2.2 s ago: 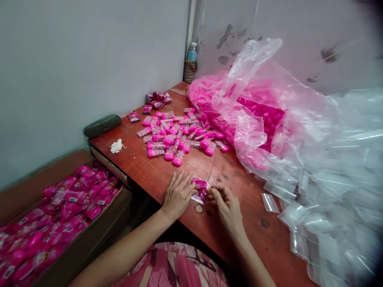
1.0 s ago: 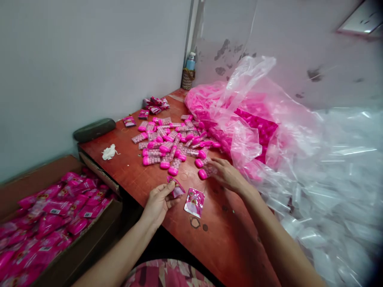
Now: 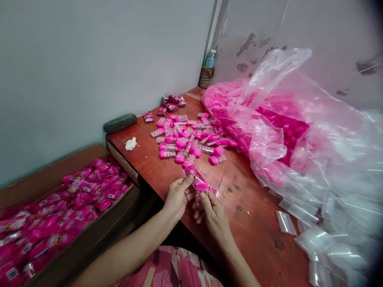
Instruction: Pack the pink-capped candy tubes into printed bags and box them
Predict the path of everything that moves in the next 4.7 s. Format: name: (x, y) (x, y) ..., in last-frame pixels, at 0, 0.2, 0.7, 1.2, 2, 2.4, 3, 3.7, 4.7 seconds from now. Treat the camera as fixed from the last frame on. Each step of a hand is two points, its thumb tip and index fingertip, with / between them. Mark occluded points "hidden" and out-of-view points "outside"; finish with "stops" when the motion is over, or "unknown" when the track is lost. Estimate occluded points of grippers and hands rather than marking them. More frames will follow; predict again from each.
pink printed bag: (193, 175) (195, 175) (198, 178) (200, 179) hidden hidden hidden hidden hidden
pink printed bag: (206, 197) (206, 197) (206, 197) (206, 197) (206, 197) (210, 197) (202, 192) (192, 179) (200, 180)
pink-capped candy tube: (217, 159) (217, 159) (217, 159) (217, 159) (217, 159) (217, 159) (218, 159) (203, 195) (203, 200)
left hand: (193, 176)/(192, 180) (195, 175)/(195, 181) (203, 184)/(203, 191) (202, 185)/(202, 194) (195, 196)/(193, 179) (207, 198)/(210, 190) (205, 189)/(203, 196) (189, 172)/(189, 174) (206, 187)/(205, 196)
right hand: (201, 193)/(199, 198) (202, 192)/(198, 197) (202, 194)/(198, 200) (206, 192)/(199, 198) (222, 195)/(219, 198) (222, 198)/(223, 194) (220, 168)/(216, 165) (205, 196)/(203, 199) (205, 194)/(201, 198)

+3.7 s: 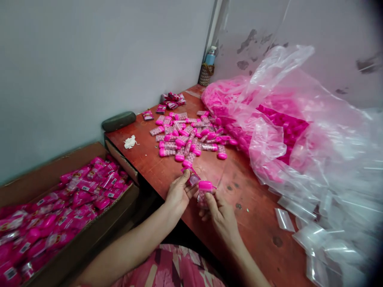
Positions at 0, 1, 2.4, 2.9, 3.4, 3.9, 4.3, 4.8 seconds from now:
pink printed bag: (192, 178) (201, 179) hidden hidden hidden hidden hidden hidden
pink printed bag: hidden hidden (210, 195) (209, 190) (195, 183) (187, 176) (197, 180) (202, 177)
pink-capped candy tube: (221, 152) (221, 152) (221, 152) (221, 152) (220, 153) (221, 179) (205, 194) (207, 194)
left hand: (189, 171)/(190, 173) (207, 186)/(206, 195) (208, 196)/(210, 189) (210, 188)/(213, 187) (196, 177)/(195, 181) (184, 170)/(183, 171) (194, 175)/(193, 177) (206, 184)/(205, 187)
right hand: (206, 195)/(203, 198) (206, 192)/(202, 197) (224, 198)/(221, 201) (214, 189)/(215, 182) (228, 153)/(219, 149) (218, 180)/(218, 185) (201, 196)/(201, 199) (201, 198)/(201, 201)

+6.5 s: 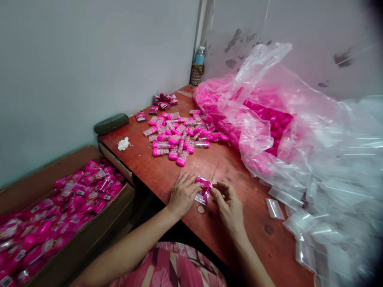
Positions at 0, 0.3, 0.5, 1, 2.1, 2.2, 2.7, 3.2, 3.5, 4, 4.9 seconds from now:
pink printed bag: (202, 190) (199, 182) (186, 183) (167, 177) (177, 171) (180, 168) (181, 168) (183, 170) (182, 169) (186, 172) (177, 170)
pink-capped candy tube: (183, 158) (183, 158) (183, 158) (183, 158) (185, 185) (185, 183) (187, 184) (187, 186) (186, 186) (189, 189) (184, 185)
left hand: (201, 189)/(204, 185) (195, 184)/(195, 175) (186, 182)/(188, 186) (164, 172)/(165, 177) (175, 168)/(176, 174) (176, 169)/(177, 172) (179, 172)/(182, 181) (186, 176)/(187, 179) (187, 175)/(186, 181) (191, 179)/(190, 188) (181, 175)/(182, 181)
right hand: (213, 189)/(215, 185) (203, 181)/(207, 172) (192, 173)/(191, 168) (187, 160)/(182, 157) (184, 188)/(181, 189) (183, 187)/(183, 188) (186, 187)/(184, 189) (186, 188)/(184, 192) (186, 187)/(182, 191) (189, 185)/(185, 193) (188, 193)/(189, 192)

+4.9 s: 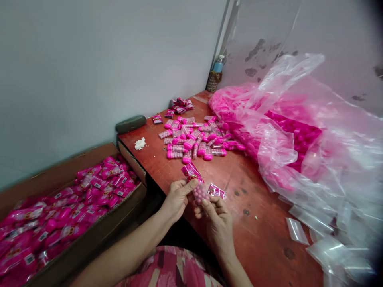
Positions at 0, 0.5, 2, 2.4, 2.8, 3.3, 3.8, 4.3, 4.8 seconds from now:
pink printed bag: (192, 175) (195, 176) (195, 194) (141, 170) hidden hidden hidden hidden hidden
pink-capped candy tube: (199, 191) (202, 194) (195, 205) (145, 174) hidden hidden hidden hidden hidden
pink printed bag: (217, 192) (217, 192) (217, 192) (217, 192) (217, 192) (226, 195) (212, 186) (191, 183) (192, 182)
left hand: (198, 180)/(199, 186) (200, 182)/(201, 190) (201, 196)/(200, 205) (139, 176)/(150, 177) (216, 203)/(217, 190) (217, 199)/(222, 188) (211, 186)/(207, 195) (192, 186)/(189, 195) (193, 186)/(190, 195)
right hand: (203, 200)/(204, 198) (208, 200)/(208, 205) (199, 208)/(202, 209) (202, 205)/(204, 205) (235, 208)/(234, 214) (229, 193)/(231, 185) (232, 152)/(231, 146) (220, 150)/(222, 144) (238, 138)/(241, 133)

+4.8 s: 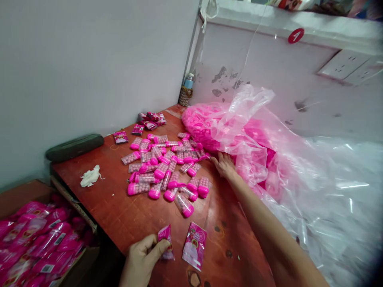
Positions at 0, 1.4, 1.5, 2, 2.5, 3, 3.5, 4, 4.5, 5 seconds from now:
pink printed bag: (166, 242) (170, 249) (171, 248) (180, 238) (186, 248) (196, 254) (191, 246) (178, 256) (68, 281) hidden
pink-capped candy tube: hidden (216, 195) (217, 195) (219, 230) (194, 257) (196, 256) (193, 261) (183, 270) (82, 268) hidden
left hand: (167, 239)/(164, 253) (168, 235)/(166, 234) (169, 233)/(167, 232) (172, 221)/(172, 223) (179, 226)/(177, 228) (196, 250)/(193, 245) (196, 255)/(195, 263) (182, 262)/(183, 267) (82, 286)/(111, 253) (198, 258)/(204, 245)
right hand: (213, 159)/(215, 154) (213, 197)/(218, 195) (213, 201)/(218, 196) (219, 233)/(213, 240) (193, 269)/(190, 270) (194, 265)/(190, 264) (193, 266)/(186, 268) (194, 285)/(184, 269) (199, 279)/(197, 281) (222, 277)/(216, 283)

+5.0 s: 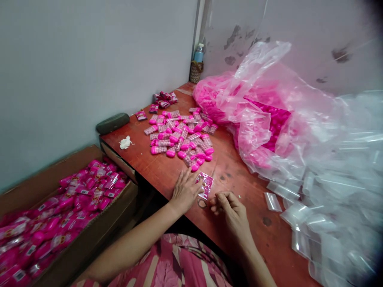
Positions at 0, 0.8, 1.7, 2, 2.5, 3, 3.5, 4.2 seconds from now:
pink printed bag: (205, 185) (193, 183) (186, 170) (192, 172) (191, 172) (195, 173) (198, 168) (197, 175)
left hand: (204, 189)/(209, 182) (195, 180)/(195, 187) (183, 165)/(184, 166) (190, 167)/(190, 170) (187, 166)/(188, 168) (191, 167)/(193, 172) (201, 174)/(202, 181) (204, 182)/(205, 188)
right hand: (219, 195)/(216, 200) (207, 166)/(203, 162) (206, 187)/(203, 193) (201, 189)/(197, 191) (204, 191)/(200, 194) (201, 189)/(199, 191) (201, 190)/(199, 191) (204, 190)/(206, 186)

